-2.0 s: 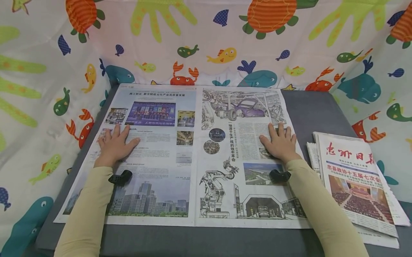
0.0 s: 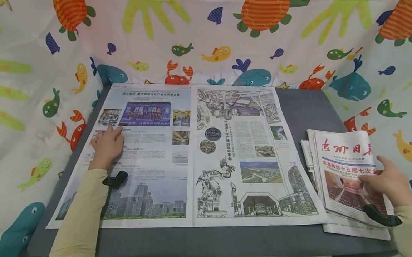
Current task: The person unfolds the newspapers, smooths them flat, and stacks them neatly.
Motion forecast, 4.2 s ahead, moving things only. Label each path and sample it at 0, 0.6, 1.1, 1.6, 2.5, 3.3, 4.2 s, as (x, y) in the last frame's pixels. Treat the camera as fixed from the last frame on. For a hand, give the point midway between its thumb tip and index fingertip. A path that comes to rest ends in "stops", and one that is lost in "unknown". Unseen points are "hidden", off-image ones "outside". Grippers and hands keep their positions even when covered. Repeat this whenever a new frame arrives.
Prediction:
newspaper with red masthead and orange page: (349, 173) (340, 132) (251, 113) (205, 140) (199, 144) stops
left hand: (124, 130) (136, 133) (167, 145) stops
right hand: (371, 166) (360, 112) (264, 92) (223, 123) (215, 130) (176, 160) (175, 163)

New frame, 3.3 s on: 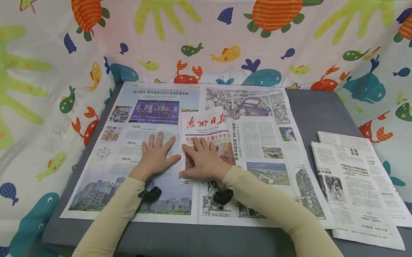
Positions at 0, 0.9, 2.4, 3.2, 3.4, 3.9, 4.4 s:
newspaper with red masthead and orange page: (207, 141) (207, 143) (224, 139) (229, 142) stops
right hand: (184, 157) (183, 161) (263, 127) (283, 142) (296, 137) (267, 146) (259, 151)

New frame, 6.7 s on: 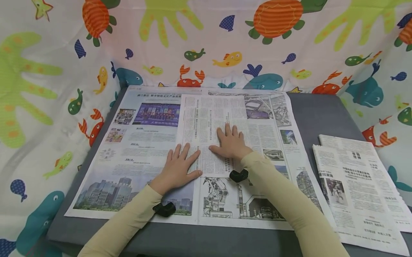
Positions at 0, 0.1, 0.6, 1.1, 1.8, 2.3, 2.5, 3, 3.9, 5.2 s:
newspaper with red masthead and orange page: (211, 133) (211, 133) (212, 133) (212, 133) (212, 133) (214, 133) (213, 133) (213, 132) (224, 127) (248, 134)

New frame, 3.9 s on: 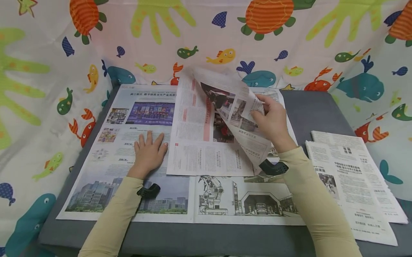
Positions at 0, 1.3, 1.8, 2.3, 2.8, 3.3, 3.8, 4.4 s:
newspaper with red masthead and orange page: (219, 125) (242, 132) (230, 131) (218, 132) (217, 132) (217, 131) (216, 132) (213, 135)
left hand: (167, 138) (177, 143) (170, 146) (166, 141) (210, 130) unknown
right hand: (255, 103) (303, 128) unknown

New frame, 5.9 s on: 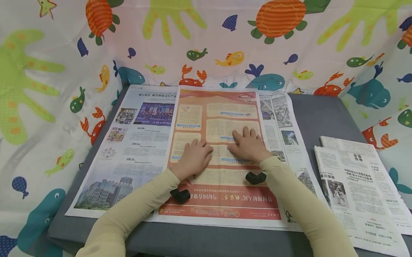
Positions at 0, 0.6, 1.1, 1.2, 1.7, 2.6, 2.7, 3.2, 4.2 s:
left hand: (214, 152) (211, 152) (238, 157) (251, 162) (273, 178) (269, 173) (269, 172) (267, 169) (243, 136)
right hand: (232, 138) (238, 140) (268, 148) stops

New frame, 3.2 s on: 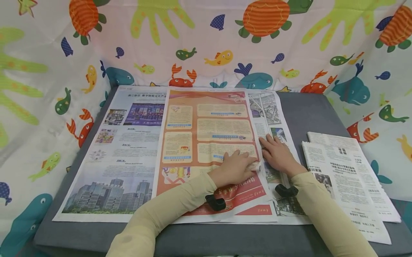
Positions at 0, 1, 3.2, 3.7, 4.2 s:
newspaper with red masthead and orange page: (209, 148) (211, 146) (198, 149) stops
left hand: (257, 166) (233, 133) unknown
right hand: (261, 144) (239, 150) (269, 153) (254, 138) (262, 142)

